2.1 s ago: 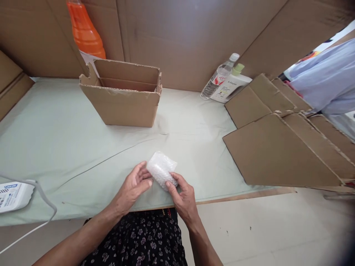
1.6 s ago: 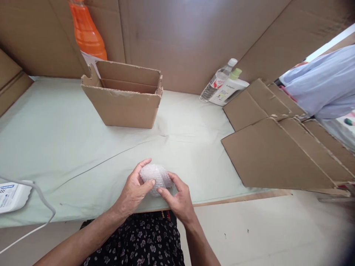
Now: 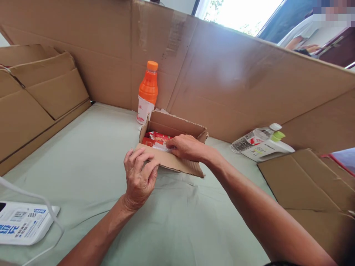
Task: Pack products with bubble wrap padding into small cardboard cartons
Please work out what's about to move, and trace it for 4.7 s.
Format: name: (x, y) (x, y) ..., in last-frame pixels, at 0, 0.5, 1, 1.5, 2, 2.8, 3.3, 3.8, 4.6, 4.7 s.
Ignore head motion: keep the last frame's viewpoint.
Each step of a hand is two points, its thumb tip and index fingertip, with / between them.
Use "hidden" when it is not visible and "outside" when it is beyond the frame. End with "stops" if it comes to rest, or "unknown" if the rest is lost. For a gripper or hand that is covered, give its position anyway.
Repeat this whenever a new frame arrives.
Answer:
rolled bubble wrap sheet: (162, 147) (173, 147) (190, 177) hidden hidden hidden hidden hidden hidden hidden
small carton with red and white packets: (172, 146) (172, 146) (200, 166) (89, 139) (89, 108) (81, 100) stops
small carton with white box: (330, 240) (330, 240) (330, 240) (330, 240) (330, 240) (330, 240) (330, 240) outside (182, 195) (183, 193)
left hand: (153, 163)/(159, 163) (141, 156)/(132, 138) (165, 188)/(159, 163) (88, 176)/(60, 159) (98, 134)/(76, 122) (95, 129)/(86, 124) (142, 175)/(136, 160) (147, 186)/(147, 174) (147, 208)/(144, 187) (147, 204)/(144, 184)
right hand: (175, 150)/(171, 154) (217, 146)/(212, 142) (208, 184)/(209, 179) (117, 146)/(124, 126) (98, 139)/(107, 121) (102, 137)/(100, 129) (175, 195)/(174, 186) (318, 249)/outside (222, 207)/(210, 197) (212, 209)/(200, 196)

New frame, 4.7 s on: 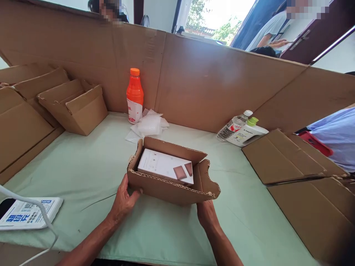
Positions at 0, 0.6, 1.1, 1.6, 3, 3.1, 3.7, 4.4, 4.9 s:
small carton with white box: (171, 175) (155, 168) (152, 167) (142, 162) (159, 138) stops
bubble wrap sheet: (150, 124) (152, 124) (194, 144) (215, 172) (186, 190) (182, 191) (172, 212) (179, 201) (183, 186)
left hand: (140, 185)/(137, 171) (125, 179)/(122, 169) (124, 179)/(121, 171) (124, 180)/(119, 178) (148, 200)/(151, 186) (148, 202)/(152, 189) (155, 223)/(159, 199) (162, 221)/(169, 218) (167, 200)/(170, 190)
right hand: (194, 183)/(187, 177) (162, 132)/(155, 128) (209, 156)/(201, 152) (187, 201)/(188, 181) (190, 193)/(187, 194) (199, 187)/(196, 185) (182, 253)/(179, 241) (198, 167)/(199, 162) (191, 221)/(192, 201)

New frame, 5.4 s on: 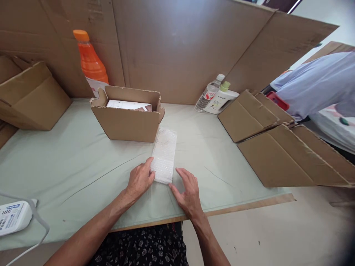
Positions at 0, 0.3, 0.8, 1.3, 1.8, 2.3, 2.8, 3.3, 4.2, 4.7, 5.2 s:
bubble wrap sheet: (164, 156) (163, 156) (160, 161) (158, 169) (159, 176) (158, 176) (154, 185) (156, 174) (157, 107) (155, 106) (153, 105)
left hand: (151, 171)/(152, 158) (151, 181)/(157, 169) (151, 179)/(155, 168) (147, 178)/(152, 168) (150, 177)/(153, 167) (148, 182)/(142, 168) (149, 182)/(146, 164) (150, 169)/(149, 155) (122, 115)/(129, 107) (124, 117)/(129, 105) (110, 114)/(102, 94)
right hand: (170, 181)/(174, 168) (168, 181)/(162, 178) (168, 185)/(163, 180) (164, 190)/(160, 182) (163, 192)/(162, 181) (167, 184)/(164, 178) (162, 188)/(161, 177) (162, 178)/(162, 173) (163, 99)/(161, 104) (159, 106)/(154, 106) (166, 97)/(162, 96)

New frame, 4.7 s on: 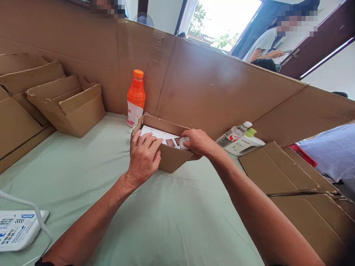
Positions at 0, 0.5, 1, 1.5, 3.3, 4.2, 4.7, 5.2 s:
small carton with white box: (165, 146) (165, 146) (175, 152) (134, 162) (48, 145) stops
bubble wrap sheet: (184, 143) (184, 142) (193, 147) (158, 153) hidden hidden hidden hidden
small carton with red snack bags: (319, 225) (319, 225) (319, 225) (319, 225) (319, 225) outside (264, 240) (206, 210)
left hand: (157, 149)/(164, 140) (146, 145)/(147, 128) (153, 160)/(149, 144) (103, 179)/(98, 164) unknown
right hand: (187, 143)/(181, 140) (200, 140)/(195, 136) (189, 168)/(189, 164) (159, 177)/(157, 172) (86, 191)/(85, 180) (337, 222)/(351, 245) (241, 252)/(231, 253) (236, 243)/(224, 231)

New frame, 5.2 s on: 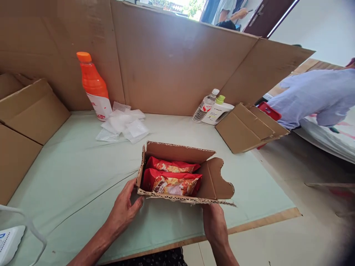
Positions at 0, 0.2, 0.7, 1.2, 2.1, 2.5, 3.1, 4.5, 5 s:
small carton with red snack bags: (180, 176) (171, 156) (166, 136) (163, 135) stops
bubble wrap sheet: (135, 132) (135, 132) (135, 132) (132, 127) (131, 125) (131, 125) (129, 124) (126, 199) (139, 209)
left hand: (143, 194)/(144, 184) (140, 177)/(141, 165) (138, 159)/(139, 149) (134, 137)/(132, 136) (139, 130)/(138, 132) (140, 130)/(139, 132) (131, 127)/(130, 128) (134, 232)/(136, 240) (143, 245)/(145, 247)
right hand: (210, 195)/(202, 189) (200, 175)/(189, 170) (189, 154)/(182, 150) (189, 155)/(187, 153) (185, 156)/(183, 153) (184, 157)/(184, 153) (183, 157)/(183, 153) (143, 169)/(142, 162) (158, 175)/(155, 167)

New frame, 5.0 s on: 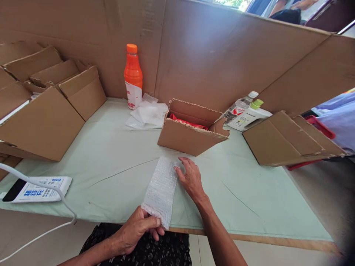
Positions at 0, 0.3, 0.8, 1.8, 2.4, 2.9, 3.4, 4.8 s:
bubble wrap sheet: (161, 191) (164, 191) (168, 179) (168, 178) (169, 178) (169, 184) (166, 182) (167, 192)
left hand: (163, 221)/(163, 225) (166, 217)/(165, 222) (150, 201)/(158, 198) (156, 194)/(164, 194) (156, 190)/(163, 187) (158, 184)/(163, 181) (158, 186)/(161, 180) (159, 196)/(169, 186)
right hand: (179, 168)/(177, 160) (182, 213)/(171, 196) (175, 194)/(172, 197) (173, 195)/(167, 192) (171, 192)/(167, 186) (175, 196)/(173, 188) (174, 191)/(171, 187) (174, 196)/(170, 193)

